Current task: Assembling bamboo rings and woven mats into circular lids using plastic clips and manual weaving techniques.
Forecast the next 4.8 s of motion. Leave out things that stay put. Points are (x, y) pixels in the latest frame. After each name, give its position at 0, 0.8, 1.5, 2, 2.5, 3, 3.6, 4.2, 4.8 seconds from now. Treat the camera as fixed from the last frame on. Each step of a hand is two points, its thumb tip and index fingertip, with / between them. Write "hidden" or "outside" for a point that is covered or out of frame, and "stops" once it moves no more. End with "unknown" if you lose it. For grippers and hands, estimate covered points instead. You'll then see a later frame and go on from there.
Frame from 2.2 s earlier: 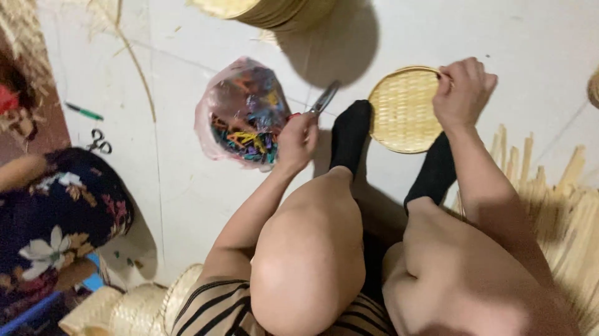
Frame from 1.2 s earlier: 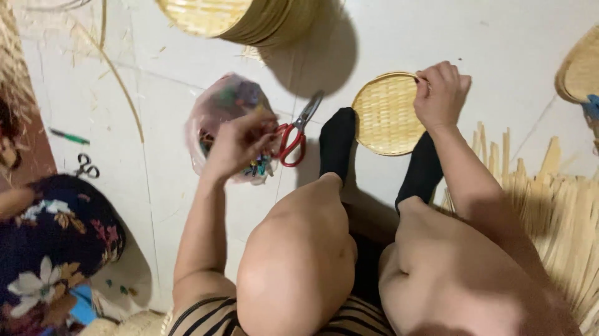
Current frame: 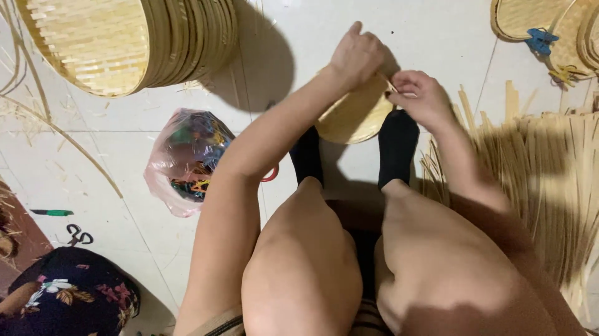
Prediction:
round woven bamboo lid: (355, 105) (364, 89) (355, 101) (354, 101) (363, 98) (361, 100) (359, 99) stops
thin bamboo strip: (387, 84) (368, 48) (341, 63) (343, 61) (362, 59) (363, 61) (356, 57) (354, 60) (353, 55)
orange plastic clip: hidden (328, 122) (330, 140) (333, 144) (369, 144) (369, 145) (402, 100) hidden hidden
left hand: (367, 62)/(366, 55) (325, 94)/(318, 82) (311, 82)/(312, 79) (317, 78)/(324, 63) (320, 105)/(330, 70) (325, 91)/(334, 66) (319, 99)/(314, 85) (318, 101)/(326, 67) (325, 83)/(338, 52)
right hand: (393, 92)/(398, 73) (387, 44)/(381, 39) (354, 60)/(350, 60) (355, 55)/(360, 56) (392, 75)/(389, 61) (389, 70)/(394, 66) (384, 48)/(383, 50) (380, 66)/(373, 52) (383, 68)/(375, 50)

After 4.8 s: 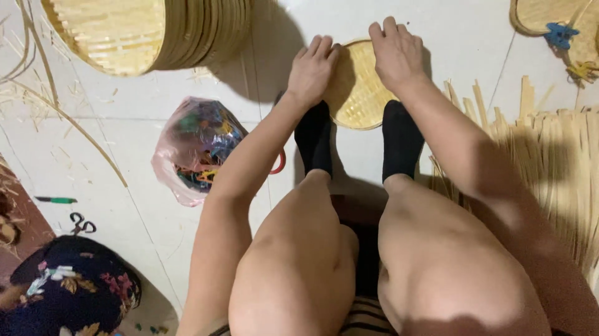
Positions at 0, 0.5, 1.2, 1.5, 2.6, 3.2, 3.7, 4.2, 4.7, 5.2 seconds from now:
round woven bamboo lid: (361, 84) (359, 93) (357, 98) (355, 99) (358, 98) (364, 92) hidden hidden hidden hidden
thin bamboo strip: (356, 41) (359, 52) (355, 60) (352, 59) (350, 58) (360, 48) hidden hidden hidden hidden
orange plastic clip: hidden hidden hidden hidden (362, 61) (377, 56) hidden hidden hidden hidden
round woven bamboo lid: (103, 24) (103, 24) (103, 24) (103, 24) (103, 24) (103, 24) (103, 24) outside (339, 62) (367, 79)
left hand: (326, 71)/(339, 38) (328, 64)/(334, 52) (327, 87)/(342, 57) (340, 66)/(341, 60) (345, 64)/(340, 56) (340, 58)/(344, 50) (241, 105)/(244, 96) (69, 41)/(81, 47) (270, 74)/(263, 48) (328, 52)/(329, 29)
right hand: (387, 55)/(378, 35) (377, 54)/(383, 58) (369, 61)/(370, 63) (365, 60)/(367, 62) (366, 70)/(368, 49) (395, 55)/(386, 55) unknown

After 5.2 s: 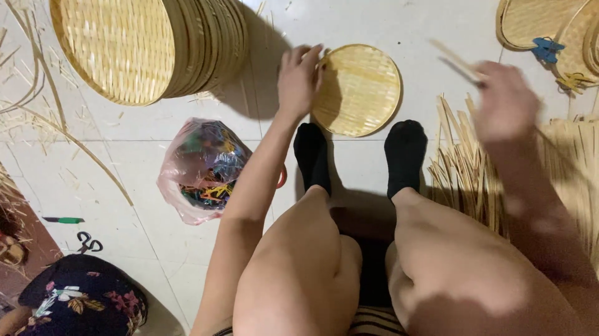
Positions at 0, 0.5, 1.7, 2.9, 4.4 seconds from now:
round woven bamboo lid: (356, 91) (355, 109) (350, 113) (355, 116) (342, 117)
thin bamboo strip: (510, 105) (446, 64) (439, 55) (411, 104) (407, 104)
left hand: (319, 68)/(319, 47) (317, 88)/(320, 83) (324, 91)/(323, 86) (321, 106)/(330, 82) (179, 164)/(174, 159)
right hand: (488, 86)/(480, 74) (393, 70)/(380, 69) (372, 69)/(374, 69) (363, 78)/(359, 78) (363, 79)/(358, 79)

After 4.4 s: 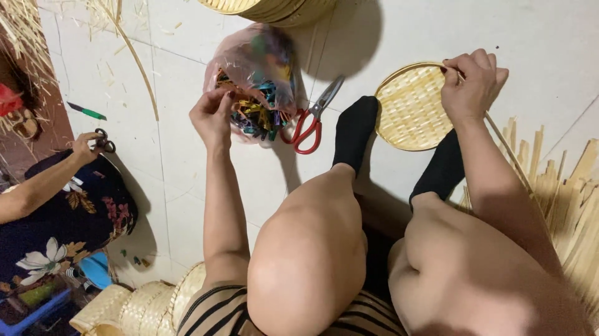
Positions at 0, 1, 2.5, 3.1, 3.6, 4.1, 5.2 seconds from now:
round woven bamboo lid: (416, 106) (425, 114) (431, 106) (436, 97) (435, 102) (434, 104) (430, 104)
thin bamboo strip: (487, 117) (508, 137) (447, 65) (453, 54) (454, 62) (453, 63) (446, 62)
orange plastic clip: (227, 91) hidden (389, 135) (409, 141) (430, 151) (428, 151) hidden
left hand: (229, 95)/(227, 88) (438, 77)/(451, 61) (408, 68)/(411, 62) (404, 71)/(422, 52) (392, 95)/(420, 64) (398, 87)/(425, 58) (388, 97)/(419, 61)
right hand: (451, 75)/(446, 72) (463, 85)/(463, 66) (454, 68)/(451, 68) (471, 54)/(472, 58) (479, 88)/(484, 71) (475, 85)/(480, 78) (470, 84)/(468, 65)

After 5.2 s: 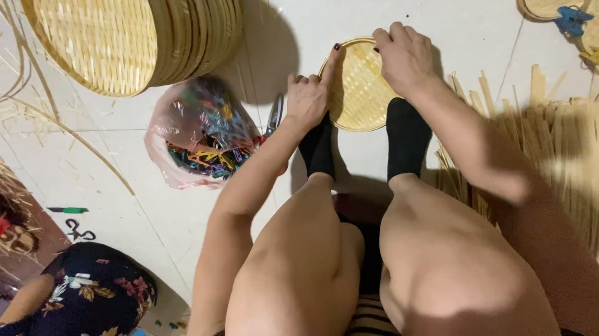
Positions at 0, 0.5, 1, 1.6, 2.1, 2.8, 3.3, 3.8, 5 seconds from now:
round woven bamboo lid: (361, 84) (360, 87) (360, 99) (357, 100) (359, 98) (353, 102) hidden hidden hidden
thin bamboo strip: (358, 40) (367, 41) (351, 61) (351, 61) (354, 57) (344, 62) hidden hidden hidden
round woven bamboo lid: (89, 37) (89, 37) (89, 37) (89, 37) (89, 37) (89, 37) (89, 37) (93, 56) (358, 88)
left hand: (322, 90)/(332, 49) (341, 49)/(353, 20) (322, 83)/(329, 64) (334, 78)/(338, 63) (336, 71)/(337, 62) (334, 73)/(332, 64) (226, 151)/(230, 154) (90, 87)/(75, 66) (321, 62)/(325, 44)
right hand: (389, 52)/(380, 35) (380, 48)/(380, 41) (368, 58)/(373, 59) (367, 59)/(364, 61) (373, 59)/(370, 61) (362, 72)/(362, 55) unknown

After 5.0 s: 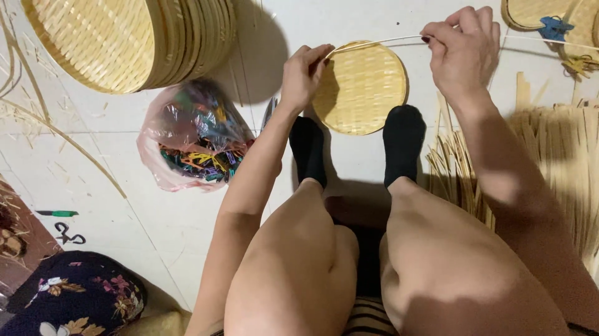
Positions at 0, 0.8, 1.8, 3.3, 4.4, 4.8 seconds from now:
round woven bamboo lid: (359, 88) (360, 95) (353, 98) (355, 101) (377, 74) (363, 92)
thin bamboo strip: (454, 35) (436, 80) (356, 54) (434, 118) (465, 62) (435, 63)
yellow plastic clip: hidden hidden hidden hidden (325, 74) (335, 133)
left hand: (324, 61)/(327, 44) (326, 69)/(325, 64) (323, 75)/(320, 73) (341, 69)/(348, 49) (330, 75)/(328, 64) (323, 107)/(315, 94)
right hand: (439, 47)/(428, 43) (378, 54)/(381, 42) (366, 55)/(361, 50) (369, 63)/(365, 60) (408, 39)/(404, 23) (381, 54)/(367, 41)

